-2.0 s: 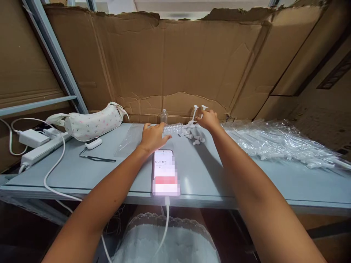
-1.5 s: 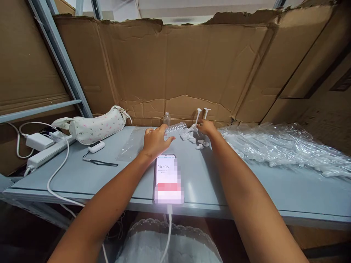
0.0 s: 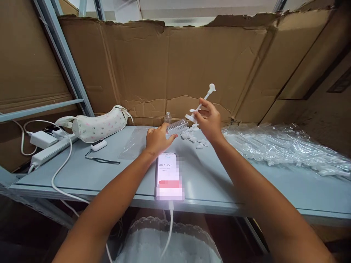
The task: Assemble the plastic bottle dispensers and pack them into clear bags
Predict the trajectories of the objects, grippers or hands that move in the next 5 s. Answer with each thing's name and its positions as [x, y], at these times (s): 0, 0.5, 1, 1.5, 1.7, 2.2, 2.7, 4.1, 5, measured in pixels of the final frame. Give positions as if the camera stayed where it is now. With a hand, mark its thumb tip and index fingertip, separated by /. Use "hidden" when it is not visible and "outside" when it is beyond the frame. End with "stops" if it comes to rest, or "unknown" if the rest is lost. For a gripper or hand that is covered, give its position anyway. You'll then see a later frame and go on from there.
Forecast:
clear graduated dispenser barrel: [176, 127] [181, 131] [180, 135] [179, 136] [182, 136] [182, 136] [182, 135] [173, 132] [172, 139]
white plunger with ringed cap: [200, 106] [207, 125] [209, 125] [208, 126] [207, 127] [204, 130] [202, 129] [189, 128] [184, 136]
left hand: [177, 135]/[170, 128] [180, 139]/[174, 130] [181, 143]/[180, 132] [188, 141]/[186, 144] [186, 144]/[184, 140] [180, 144]/[179, 134] [182, 143]/[178, 133] [176, 137]/[170, 127] [155, 145]/[159, 139]
right hand: [194, 110]/[197, 99] [193, 121]/[193, 122] [187, 126]/[189, 123] [187, 128]/[188, 126] [192, 125]/[190, 130] [195, 122]/[192, 134] [194, 121]/[187, 127] [198, 118]/[194, 122] [179, 136]/[180, 133]

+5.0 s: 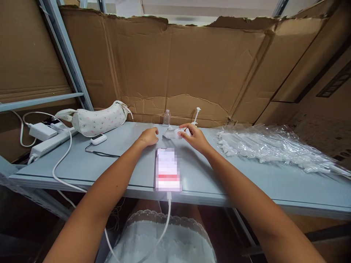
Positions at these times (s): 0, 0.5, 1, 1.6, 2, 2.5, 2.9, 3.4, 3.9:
clear graduated dispenser barrel: [171, 134] [173, 133] [175, 130] [178, 126] [179, 123] [179, 121] [178, 124] [176, 127] [182, 122]
white plunger with ringed cap: [183, 132] [184, 132] [186, 129] [189, 125] [193, 123] [192, 122] [191, 125] [188, 127] [196, 121]
clear plastic bag: [134, 138] [154, 127] [178, 125] [171, 147] [174, 147] [172, 149] [173, 151] [188, 161] [192, 163]
left hand: [155, 141]/[158, 135] [165, 126]/[166, 125] [170, 118]/[168, 117] [165, 129]/[168, 114] [166, 132]/[167, 126] [167, 131]/[173, 119] [172, 126]/[173, 118] [172, 128]/[170, 128] [173, 124]/[171, 132]

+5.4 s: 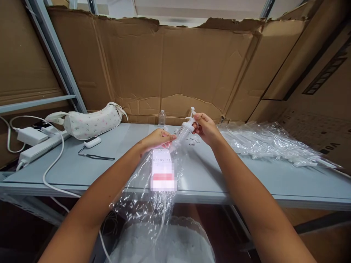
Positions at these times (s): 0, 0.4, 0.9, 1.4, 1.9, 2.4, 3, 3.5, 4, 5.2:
clear graduated dispenser barrel: [183, 134] [184, 130] [172, 140] [165, 151] [162, 153] [163, 156] [167, 162] stops
white plunger with ringed cap: [191, 122] [195, 117] [181, 125] [174, 137] [171, 140] [172, 142] [173, 147] [172, 148] [174, 149] [175, 147]
clear plastic bag: [151, 183] [156, 183] [159, 176] [155, 176] [155, 173] [154, 177] [158, 184] [152, 183] [154, 182] [158, 176]
left hand: [179, 137]/[170, 145] [174, 134]/[174, 139] [173, 129]/[173, 135] [172, 129]/[169, 136] [170, 127]/[168, 132] [175, 132]/[171, 134] [175, 137]/[160, 142] [177, 127]/[166, 138] [178, 134]/[175, 139] [177, 131]/[175, 133]
right hand: [195, 113]/[196, 120] [200, 109]/[200, 116] [183, 121]/[184, 125] [175, 132]/[176, 139] [174, 131]/[171, 135] [174, 134]/[171, 136] [173, 139]/[173, 139] [174, 139]/[172, 140] [175, 135]/[176, 136] [178, 123]/[183, 128]

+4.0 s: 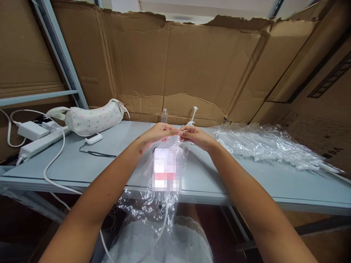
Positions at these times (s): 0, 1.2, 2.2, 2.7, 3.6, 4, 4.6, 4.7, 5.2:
clear graduated dispenser barrel: [172, 163] [171, 163] [169, 154] [172, 149] [167, 141] [168, 141] [175, 138] [180, 135] [185, 132]
white plunger with ringed cap: [177, 148] [178, 146] [168, 136] [176, 133] [168, 124] [171, 124] [175, 121] [181, 116] [192, 116]
clear plastic bag: [156, 181] [160, 175] [163, 151] [170, 147] [167, 134] [168, 130] [169, 125] [177, 123] [186, 121]
left hand: [182, 133]/[179, 138] [181, 130]/[179, 132] [162, 106]/[162, 108] [177, 121]/[173, 124] [171, 124]/[170, 125] [171, 117]/[169, 123] [173, 118]/[172, 121] [177, 122]/[175, 125] [177, 138]/[178, 135]
right hand: [178, 134]/[179, 135] [182, 123]/[187, 128] [175, 136]/[166, 137] [176, 130]/[173, 129] [176, 129]/[174, 132] [173, 131]/[169, 130] [177, 127]/[175, 126] [182, 122]/[180, 122] [187, 119]/[186, 121]

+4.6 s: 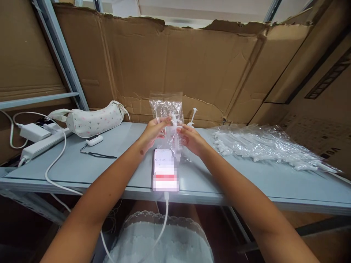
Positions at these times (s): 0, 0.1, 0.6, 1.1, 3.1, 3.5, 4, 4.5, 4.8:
clear graduated dispenser barrel: [175, 140] [180, 136] [185, 134] [193, 128] [203, 131] [195, 143] [192, 152] stops
white plunger with ringed cap: [174, 122] [181, 118] [191, 117] [197, 111] [200, 119] [184, 131] [178, 143] stops
clear plastic bag: [169, 126] [176, 124] [185, 123] [191, 117] [198, 123] [190, 146] [187, 153] stops
small white nozzle tips: hidden hidden hidden hidden [176, 130] [152, 121] [151, 127] [152, 133] [155, 137]
left hand: [173, 120]/[172, 122] [176, 123]/[174, 126] [177, 139]/[177, 136] [174, 128]/[172, 131] [178, 134]/[180, 133] [158, 115]/[155, 117] [157, 117]/[155, 119] [160, 124]/[157, 127] [162, 126]/[162, 128]
right hand: [177, 128]/[175, 127] [182, 123]/[180, 124] [187, 120]/[185, 122] [193, 117]/[194, 118] [202, 117]/[201, 121] [186, 134]/[187, 139] [180, 147]/[179, 147] stops

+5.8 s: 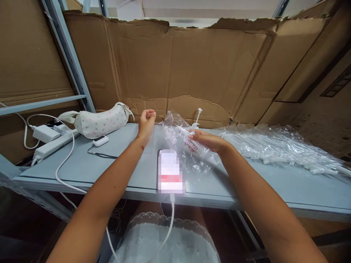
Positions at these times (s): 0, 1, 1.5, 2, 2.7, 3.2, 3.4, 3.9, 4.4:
clear graduated dispenser barrel: [197, 148] [197, 140] [201, 135] [203, 134] [221, 125] [207, 137] [204, 143] [199, 145] [200, 143]
white plunger with ringed cap: [185, 134] [190, 123] [198, 116] [201, 114] [227, 107] [199, 123] [193, 127] [188, 132] [189, 127]
clear plastic bag: [188, 142] [187, 128] [193, 122] [196, 119] [219, 114] [198, 132] [193, 136] [191, 140] [189, 137]
small white nozzle tips: [169, 136] [182, 141] [188, 140] [191, 140] [206, 132] [200, 151] [197, 157] [197, 162] [194, 159]
small white nozzle tips: hidden hidden hidden hidden [182, 134] [173, 120] [166, 112] [167, 117] [188, 148]
left hand: [155, 113]/[155, 113] [184, 136]/[182, 130] [190, 143]/[188, 137] [187, 129]/[187, 131] [182, 138]/[184, 135] [173, 122]/[174, 121] [166, 116]/[168, 112] [166, 119]/[168, 110] [165, 112]/[163, 108]
right hand: [188, 137]/[187, 138] [189, 128]/[188, 124] [196, 123]/[196, 120] [200, 119]/[200, 116] [224, 110]/[221, 111] [199, 125]/[200, 127] [192, 131]/[192, 131] [189, 136]/[189, 137] [191, 132]/[188, 131]

